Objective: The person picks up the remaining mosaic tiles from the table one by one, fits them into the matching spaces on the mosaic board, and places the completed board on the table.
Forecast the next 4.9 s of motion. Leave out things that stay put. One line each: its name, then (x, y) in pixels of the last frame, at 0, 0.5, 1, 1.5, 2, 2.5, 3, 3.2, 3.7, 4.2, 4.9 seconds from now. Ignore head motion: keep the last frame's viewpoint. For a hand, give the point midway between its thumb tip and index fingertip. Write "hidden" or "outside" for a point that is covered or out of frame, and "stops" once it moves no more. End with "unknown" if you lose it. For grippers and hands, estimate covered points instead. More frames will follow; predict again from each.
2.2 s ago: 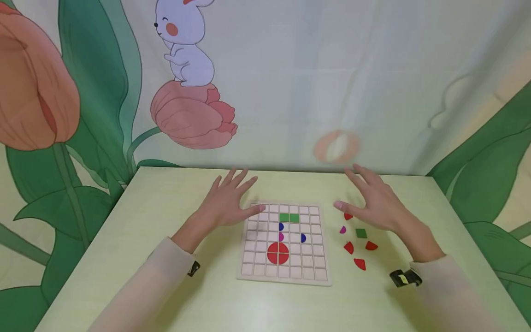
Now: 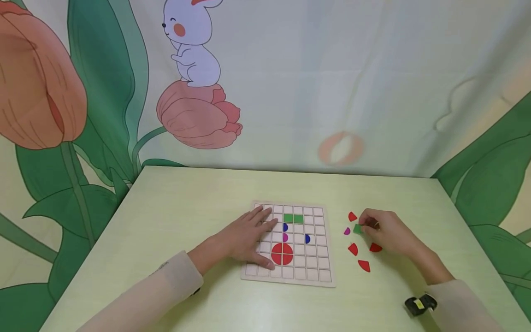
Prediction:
green square tile: (358, 230) (319, 217) (309, 219) stops
magenta semicircle tile: (347, 231) (347, 231) (347, 231) (347, 231) (347, 231) (347, 231) (346, 232) (344, 232) (344, 234) (346, 232) (323, 225)
right hand: (352, 224) (316, 211) (306, 212) (305, 212) (334, 206) (343, 224) (342, 227) (342, 227) (339, 229) (340, 229) (317, 222)

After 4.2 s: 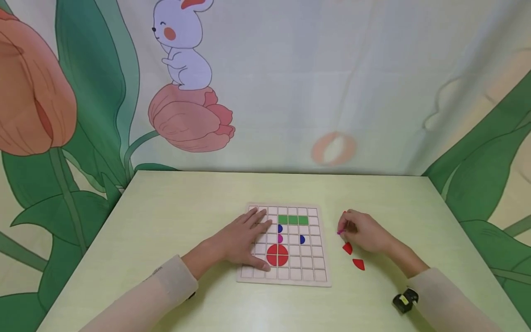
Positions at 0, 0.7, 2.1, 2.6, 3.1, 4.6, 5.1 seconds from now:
magenta semicircle tile: (340, 231) (317, 225) (302, 229) stops
right hand: (334, 228) (312, 222) (298, 222) (296, 225) (295, 225) (339, 212) (340, 211)

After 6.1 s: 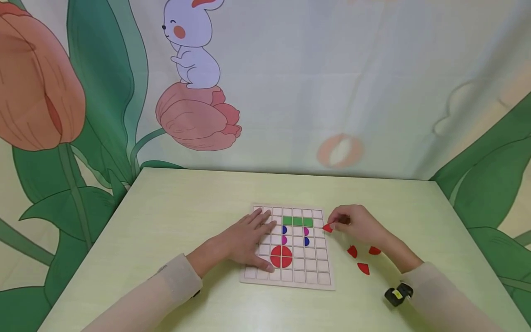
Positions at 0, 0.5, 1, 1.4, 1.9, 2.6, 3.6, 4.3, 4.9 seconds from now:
red quarter-circle tile: (328, 228) (300, 245) (300, 253) stops
right hand: (325, 222) (299, 237) (297, 244) (296, 245) (318, 229) (334, 239) (307, 230) (334, 233) (346, 244)

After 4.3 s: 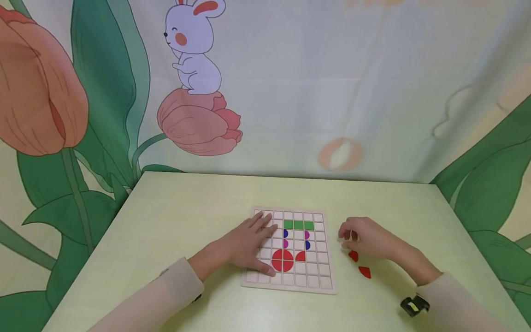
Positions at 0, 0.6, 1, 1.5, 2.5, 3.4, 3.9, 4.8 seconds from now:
red quarter-circle tile: (353, 255) (352, 254) (352, 253) (355, 248) (321, 247) (311, 255) stops
right hand: (335, 237) (347, 248) (345, 248) (344, 246) (314, 240) (305, 248) (305, 249) (331, 234)

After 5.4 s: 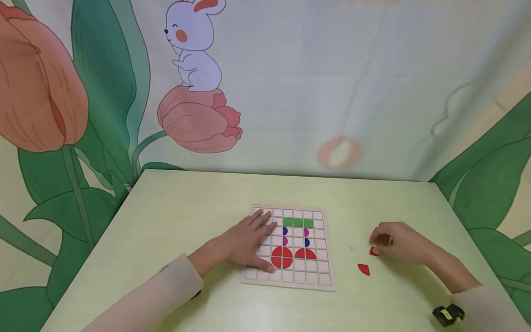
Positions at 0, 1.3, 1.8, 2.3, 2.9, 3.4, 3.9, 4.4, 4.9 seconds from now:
red quarter-circle tile: (374, 251) (363, 243) (318, 250) (300, 261) (303, 271) (303, 271) (302, 265) stops
right hand: (363, 242) (355, 239) (314, 242) (294, 250) (298, 256) (299, 264) (297, 259) stops

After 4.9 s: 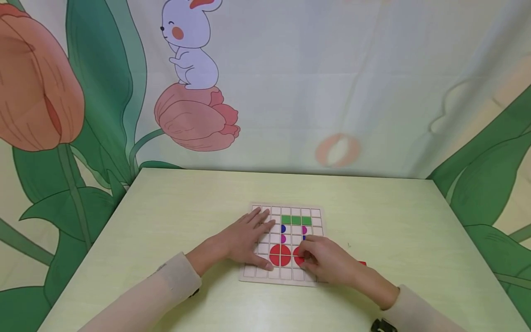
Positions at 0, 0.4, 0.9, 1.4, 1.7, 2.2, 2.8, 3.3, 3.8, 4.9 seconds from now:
red quarter-circle tile: (363, 263) (363, 263) (363, 263) (363, 263) (361, 265) (357, 258) (321, 252) (310, 263) stops
right hand: (296, 255) (294, 255) (327, 243) (354, 258) (355, 260) (347, 254) (315, 248) (306, 253) (304, 251) (305, 257)

